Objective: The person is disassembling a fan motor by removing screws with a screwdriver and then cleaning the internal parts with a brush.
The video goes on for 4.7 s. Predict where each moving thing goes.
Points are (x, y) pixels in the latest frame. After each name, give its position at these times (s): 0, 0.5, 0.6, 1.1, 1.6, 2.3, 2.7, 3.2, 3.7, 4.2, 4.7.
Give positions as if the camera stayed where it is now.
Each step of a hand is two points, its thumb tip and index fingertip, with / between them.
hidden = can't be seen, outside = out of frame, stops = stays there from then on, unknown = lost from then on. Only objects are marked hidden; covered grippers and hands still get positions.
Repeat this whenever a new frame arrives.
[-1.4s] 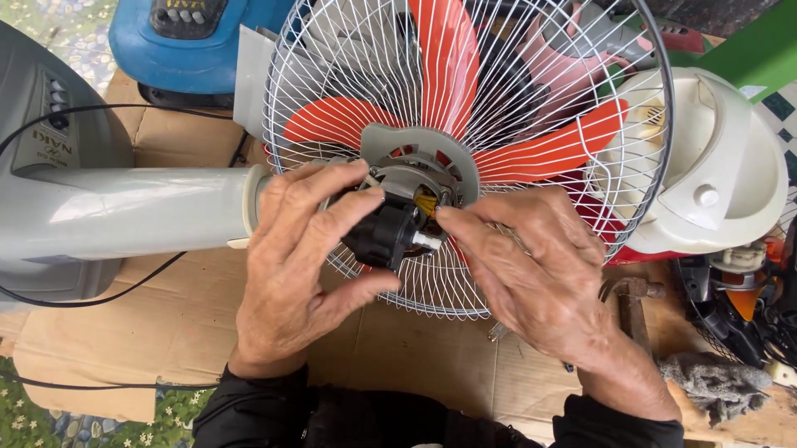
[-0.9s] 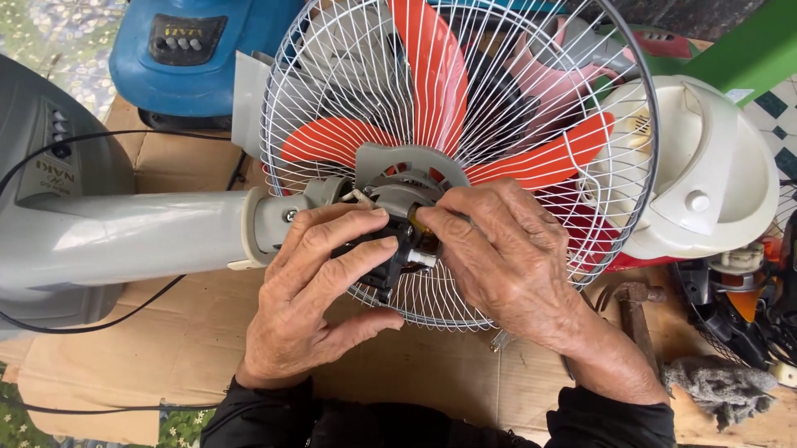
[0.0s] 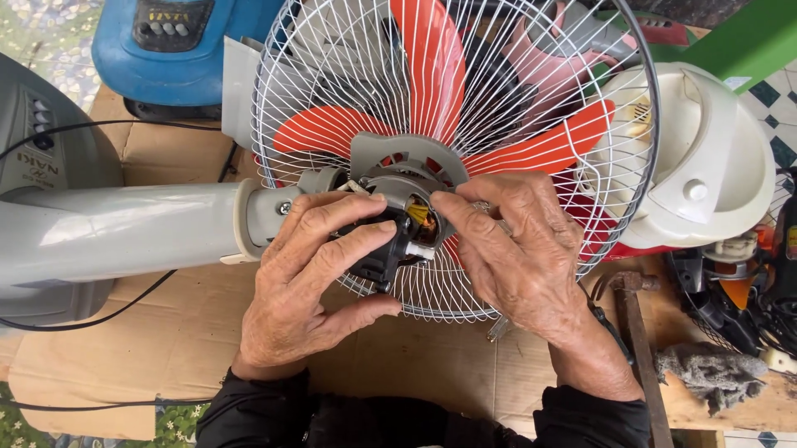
clear-handled screwdriver with brass cap: (499, 327) (499, 327) (499, 327) (499, 327) (499, 327) hidden hidden (518, 353) (618, 287) (508, 245) (505, 255)
left hand: (402, 306)/(390, 227) (403, 302)/(391, 224) (404, 303)/(392, 225) (403, 302)/(391, 225) (404, 303)/(393, 225) (405, 300)/(384, 219) (405, 302)/(383, 218) (410, 323)/(389, 212) (417, 315)/(396, 209) (424, 294)/(397, 197) (424, 290)/(399, 195)
right hand: (467, 205)/(439, 191) (436, 207)/(443, 193) (442, 209)/(431, 199) (440, 194)/(436, 193) (442, 188)/(435, 193) (493, 348)/(495, 331) (527, 344)/(485, 321) (517, 367)/(506, 352) (621, 300)/(637, 272) (497, 266)/(525, 219) (480, 275)/(512, 223)

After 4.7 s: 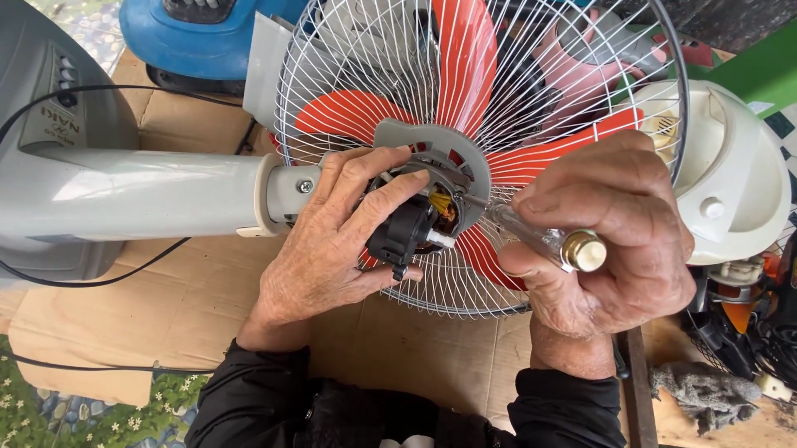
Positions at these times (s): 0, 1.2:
clear-handled screwdriver with brass cap: (536, 233) (509, 236)
right hand: (503, 254)/(538, 208) (456, 243)/(473, 201)

